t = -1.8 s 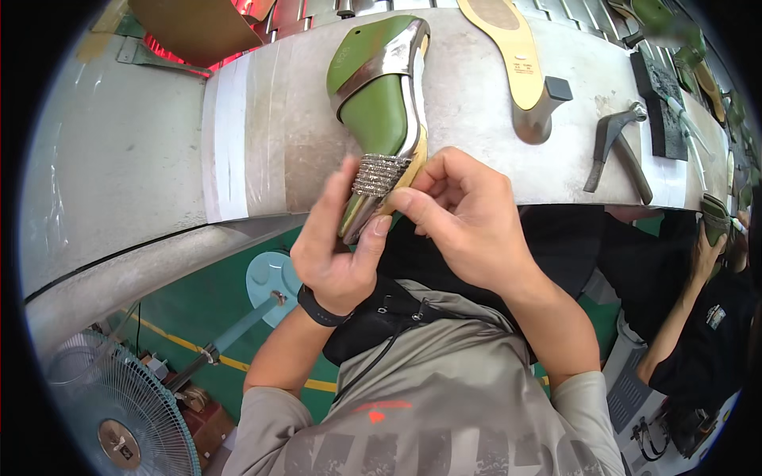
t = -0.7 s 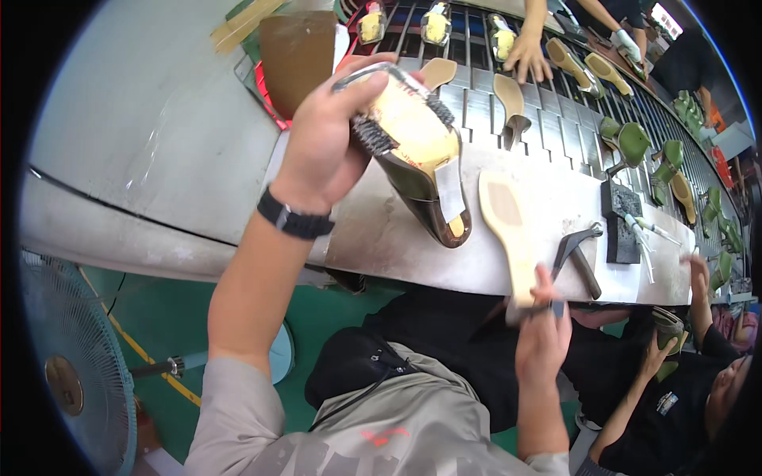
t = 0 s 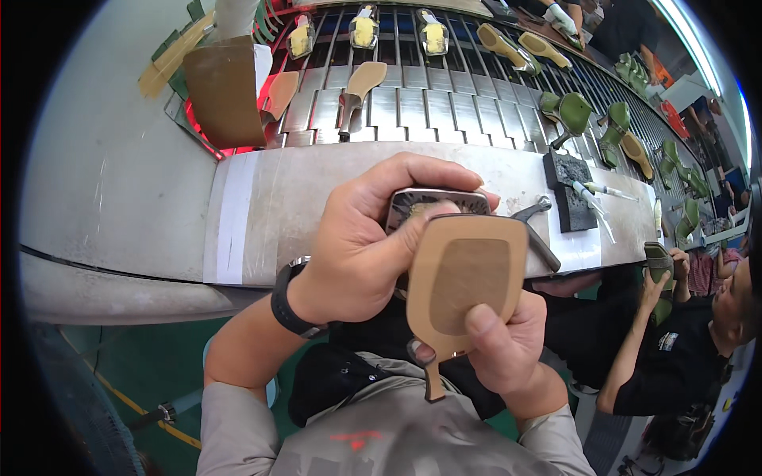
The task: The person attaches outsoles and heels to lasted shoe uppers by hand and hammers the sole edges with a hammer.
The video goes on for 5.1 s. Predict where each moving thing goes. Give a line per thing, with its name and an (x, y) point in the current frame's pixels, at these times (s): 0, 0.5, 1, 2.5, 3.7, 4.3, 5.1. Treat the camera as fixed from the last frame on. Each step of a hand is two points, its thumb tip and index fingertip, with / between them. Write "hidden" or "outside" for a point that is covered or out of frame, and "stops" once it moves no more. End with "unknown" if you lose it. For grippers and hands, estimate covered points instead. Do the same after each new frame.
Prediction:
green shoe last with silver strap upper: (426, 205) (438, 236) (451, 244) (448, 195) (359, 255) (384, 221) (389, 217)
tan outsole with metallic high heel: (462, 292) (455, 297) (456, 312) (494, 227) (325, 296) (377, 260) (396, 256)
left hand: (446, 206)/(466, 176) (467, 323)/(481, 211) (432, 260)/(486, 223) (475, 227)/(486, 117) (303, 252)/(288, 232) (357, 255)/(363, 227) (377, 254)/(374, 233)
right hand: (461, 315)/(433, 306) (467, 322)/(434, 317) (465, 326)/(439, 325) (501, 225)/(478, 223) (362, 317)/(380, 316) (410, 262)/(411, 244) (421, 256)/(430, 243)

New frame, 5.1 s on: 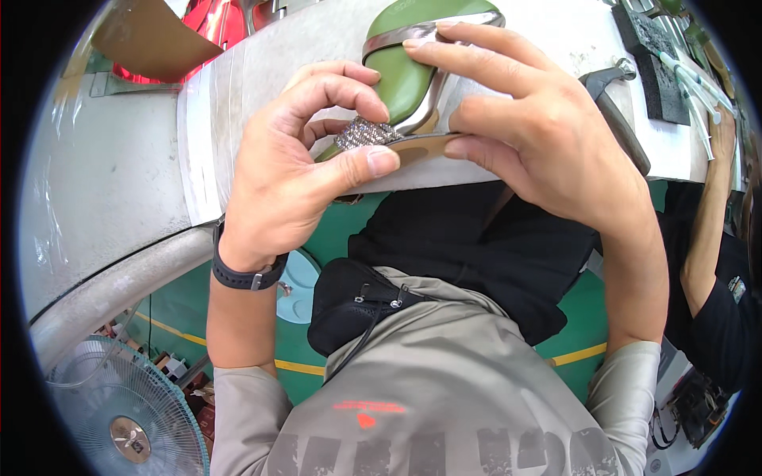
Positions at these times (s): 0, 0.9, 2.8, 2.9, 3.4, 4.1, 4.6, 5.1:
green shoe last with silver strap upper: (402, 81) (398, 87) (395, 116) (397, 117) (405, 117) (394, 69) (397, 120) (433, 94)
tan outsole with metallic high heel: (419, 149) (459, 125) (444, 109) (446, 111) (448, 105) (387, 101) (411, 163) (418, 155)
left hand: (388, 146)/(379, 112) (421, 2)/outside outside outside outside (347, 113)/(304, 54) (409, 184)/(374, 132) (438, 123)/(428, 66)
right hand: (468, 139)/(481, 119) (545, 59)/outside (389, 46)/(450, 72) (394, 46)/(452, 70) (413, 71)/(463, 80) (427, 94)/(448, 33) (431, 153)/(446, 132) (471, 150)/(481, 141)

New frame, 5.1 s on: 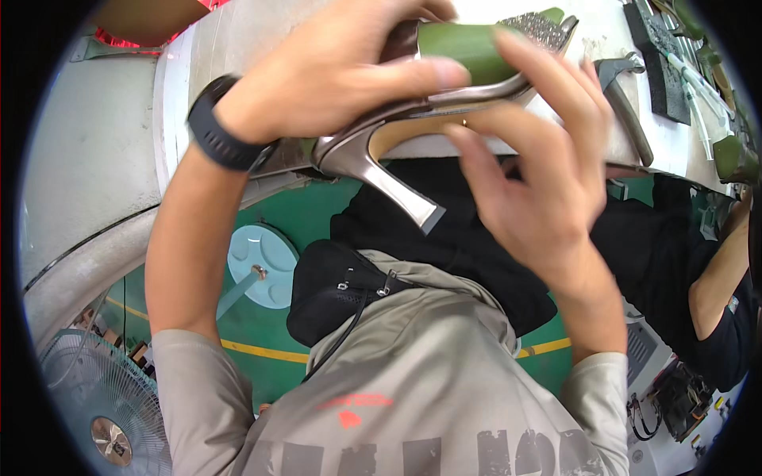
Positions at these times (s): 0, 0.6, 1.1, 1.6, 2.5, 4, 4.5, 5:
green shoe last with silver strap upper: (446, 57) (494, 295) (505, 273) (513, 236) (497, 215) (505, 222) (530, 238) (439, 42)
tan outsole with metallic high heel: (423, 123) (550, 319) (545, 300) (556, 267) (519, 238) (519, 249) (544, 283) (460, 91)
left hand: (451, 88)/(439, 31) (532, 256)/(525, 246) (532, 271)/(515, 263) (539, 238)/(514, 232) (511, 210)/(492, 192) (512, 218)/(496, 199) (508, 291)/(552, 180) (457, 88)/(454, 4)
right hand: (481, 123)/(499, 111) (630, 401)/(557, 388) (610, 357)/(559, 382) (600, 301)/(567, 346) (487, 266)/(468, 250) (487, 264)/(474, 255) (470, 305)/(477, 238) (617, 103)/(619, 57)

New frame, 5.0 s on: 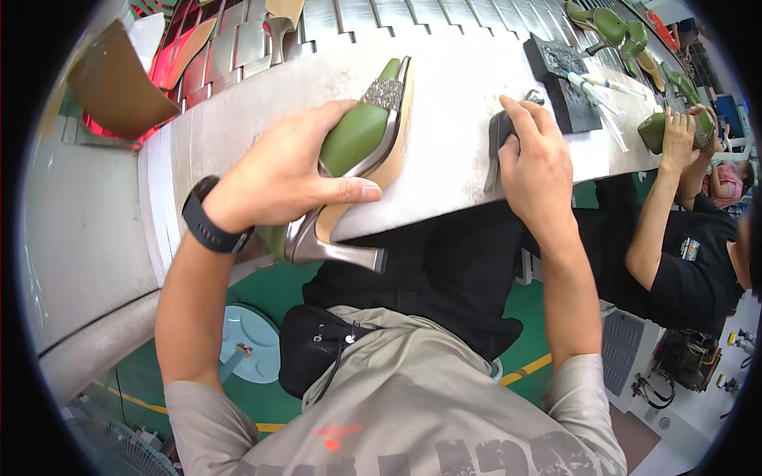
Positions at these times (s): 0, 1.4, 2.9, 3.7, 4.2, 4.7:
green shoe last with silver strap upper: (354, 143) (378, 129) (354, 147) (349, 157) (365, 143) (364, 65)
tan outsole with metallic high heel: (375, 178) (402, 130) (329, 239) (362, 186) (388, 161) (415, 64)
dark shoemaker's hammer: (502, 133) (487, 61) (428, 290) (410, 281) (480, 69) (592, 178)
left hand: (371, 178)/(362, 105) (379, 159)/(370, 80) (346, 145)/(344, 122) (342, 129)/(344, 118) (384, 170)/(359, 94) (426, 107)/outside
right hand: (512, 140)/(506, 100) (432, 36)/(428, 40) (364, 245)/(365, 198) (352, 252)/(340, 206) (442, 42)/(432, 45) (669, 209)/(623, 103)

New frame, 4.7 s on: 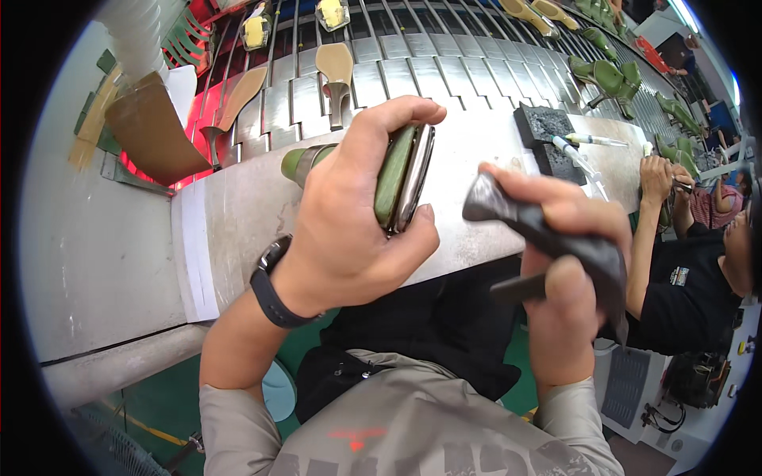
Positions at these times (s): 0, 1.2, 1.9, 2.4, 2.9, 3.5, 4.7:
green shoe last with silver strap upper: (391, 178) (324, 223) (334, 230) (334, 227) (338, 251) (352, 266) (352, 264)
tan outsole with metallic high heel: (424, 178) (363, 209) (369, 210) (367, 207) (368, 229) (378, 237) (372, 240)
dark shoemaker's hammer: (554, 244) (473, 308) (485, 318) (485, 355) (486, 302) (464, 194) (427, 187)
left hand: (431, 205)/(438, 109) (382, 278)/(354, 245) (369, 271)/(367, 251) (394, 287)/(359, 251) (375, 287)/(368, 263) (389, 292)/(378, 271) (309, 187)/(318, 165)
right hand: (571, 272)/(556, 202) (425, 307)/(424, 279) (411, 311)/(406, 279) (421, 357)/(418, 329) (413, 280)/(419, 246) (374, 181)/(385, 183) (386, 117)/(369, 142)

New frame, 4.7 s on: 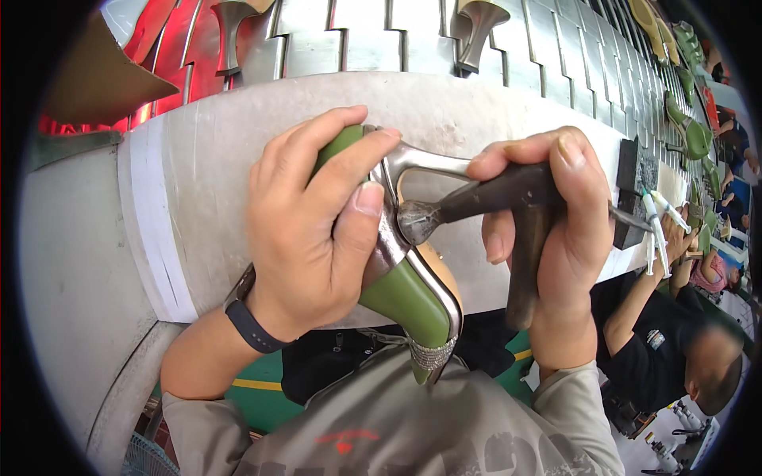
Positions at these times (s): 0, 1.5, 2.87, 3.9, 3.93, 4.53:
green shoe last with silver strap upper: (393, 274) (419, 231) (626, 50) stops
tan outsole with metallic high heel: (431, 256) (460, 252) (608, 83) stops
dark shoemaker's hammer: (518, 196) (547, 218) (595, 208) stops
green shoe last with silver strap upper: hidden hidden outside (357, 165) (353, 171) (424, 252)
tan outsole with metallic high heel: (479, 21) (479, 21) (546, 59) (519, 135) stops
left hand: (367, 181)/(387, 134) (446, 286)/(495, 210) outside (303, 259)/(255, 210) (299, 258)/(257, 216) (407, 327)/(429, 334)
right hand: (569, 132)/(512, 146) (583, 235)/(591, 212) (558, 110)/(569, 88) (552, 230)/(558, 185) (569, 225)/(560, 177) (535, 166)/(523, 208)

